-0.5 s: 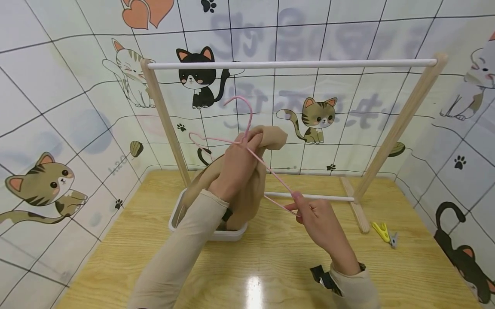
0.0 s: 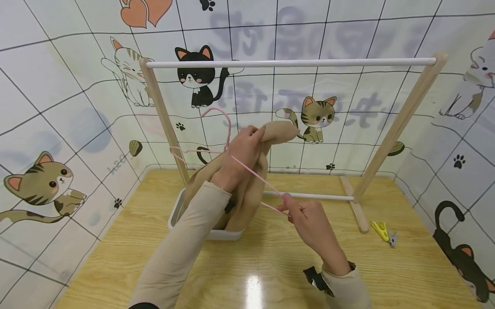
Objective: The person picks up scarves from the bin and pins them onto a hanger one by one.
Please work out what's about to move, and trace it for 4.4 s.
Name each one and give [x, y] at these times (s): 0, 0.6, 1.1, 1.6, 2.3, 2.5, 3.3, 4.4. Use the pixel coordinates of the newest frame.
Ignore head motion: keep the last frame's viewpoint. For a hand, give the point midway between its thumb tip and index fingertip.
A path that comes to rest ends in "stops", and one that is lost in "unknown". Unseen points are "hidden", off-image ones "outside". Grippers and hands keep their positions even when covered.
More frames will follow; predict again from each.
pink wire hanger: [227, 152] [243, 142] [244, 142] [245, 141] [247, 143] [249, 143] [251, 143] [272, 132]
tan fringed scarf: [247, 185] [246, 201] [243, 201] [234, 196] [233, 197] [234, 198] [233, 196] [243, 190]
left hand: [266, 135] [264, 161] [249, 165] [219, 164] [184, 184] [184, 189] [184, 195] [188, 191]
right hand: [284, 207] [293, 198] [296, 197] [298, 197] [301, 201] [306, 204] [311, 203] [332, 200]

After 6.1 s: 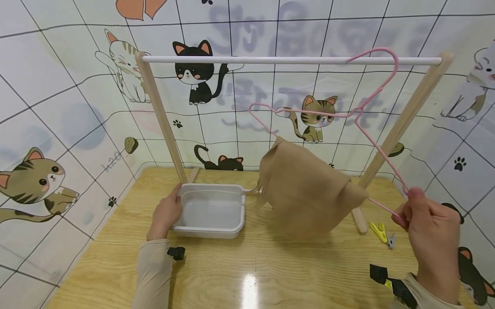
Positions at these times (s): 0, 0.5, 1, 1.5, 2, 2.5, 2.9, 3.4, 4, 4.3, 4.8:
pink wire hanger: [355, 116] [340, 134] [325, 143] [318, 145] [314, 148] [303, 152] [299, 152] [297, 153] stops
tan fringed scarf: [306, 190] [307, 209] [300, 217] [298, 219] [298, 222] [295, 227] [294, 226] [292, 228] [285, 225] stops
left hand: [182, 190] [181, 189] [178, 186] [177, 177] [218, 178] [254, 185] [260, 182] [255, 184] [239, 178] [240, 179] [234, 179]
right hand: [411, 205] [408, 211] [401, 213] [396, 213] [394, 213] [387, 214] [384, 214] [378, 212] stops

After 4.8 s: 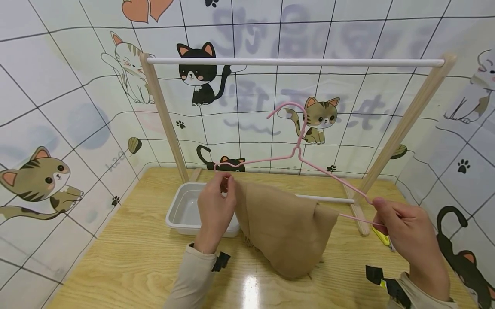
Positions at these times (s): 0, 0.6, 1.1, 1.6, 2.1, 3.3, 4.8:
pink wire hanger: [297, 155] [291, 157] [288, 157] [286, 158] stops
tan fringed scarf: [285, 227] [285, 231] [283, 232] [283, 233] [281, 234] [281, 237] [286, 234]
left hand: [236, 179] [294, 201] [329, 207] [324, 215] [320, 217] [325, 217] [301, 215]
right hand: [381, 212] [376, 212] [373, 210] stops

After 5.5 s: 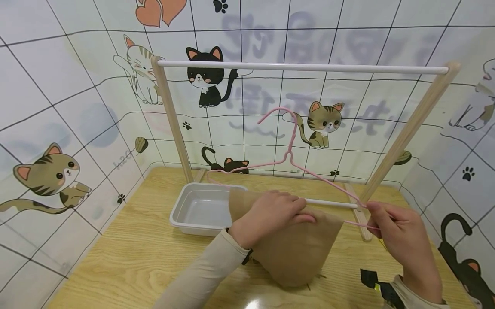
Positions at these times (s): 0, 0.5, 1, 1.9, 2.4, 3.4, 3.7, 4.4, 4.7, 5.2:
pink wire hanger: [288, 160] [292, 159] [295, 159] [293, 159] [292, 157] [299, 154] [298, 156] [290, 159] [289, 159] [283, 162]
left hand: [307, 218] [302, 213] [291, 208] [290, 199] [289, 199] [253, 191] [262, 188] [299, 210] [315, 215] [337, 226]
right hand: [373, 213] [377, 213] [380, 214] [377, 218] [379, 216] [383, 215] [383, 215] [377, 213] [376, 214] [369, 211]

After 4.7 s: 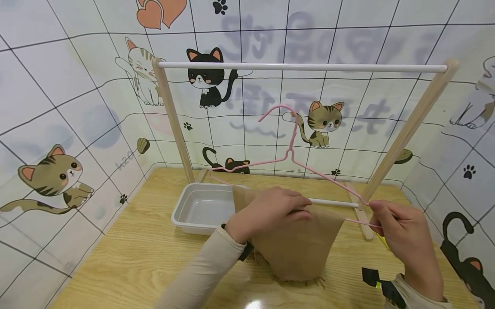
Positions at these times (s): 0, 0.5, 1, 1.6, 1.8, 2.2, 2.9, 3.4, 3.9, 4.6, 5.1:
pink wire hanger: [289, 158] [283, 161] [284, 161] [285, 161] [285, 161] [289, 160] [292, 160] [288, 164] [287, 166] stops
tan fringed scarf: [289, 234] [284, 237] [283, 238] [285, 237] [286, 236] [287, 235] [289, 236] [287, 237] [285, 239] [282, 242] [282, 244]
left hand: [315, 214] [337, 224] [348, 227] [315, 208] [297, 198] [258, 179] [235, 180] [235, 183] [233, 188] [224, 196] [214, 195]

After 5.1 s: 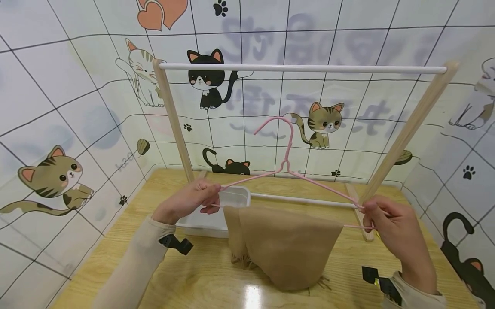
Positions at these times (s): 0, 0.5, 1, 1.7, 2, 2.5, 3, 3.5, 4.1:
left hand: [215, 196] [229, 198] [227, 200] [223, 197] [224, 198] [227, 196] [228, 195] [226, 195] [224, 195]
right hand: [368, 209] [371, 212] [372, 207] [379, 207] [379, 206] [383, 202] [387, 202] [403, 200] [409, 201]

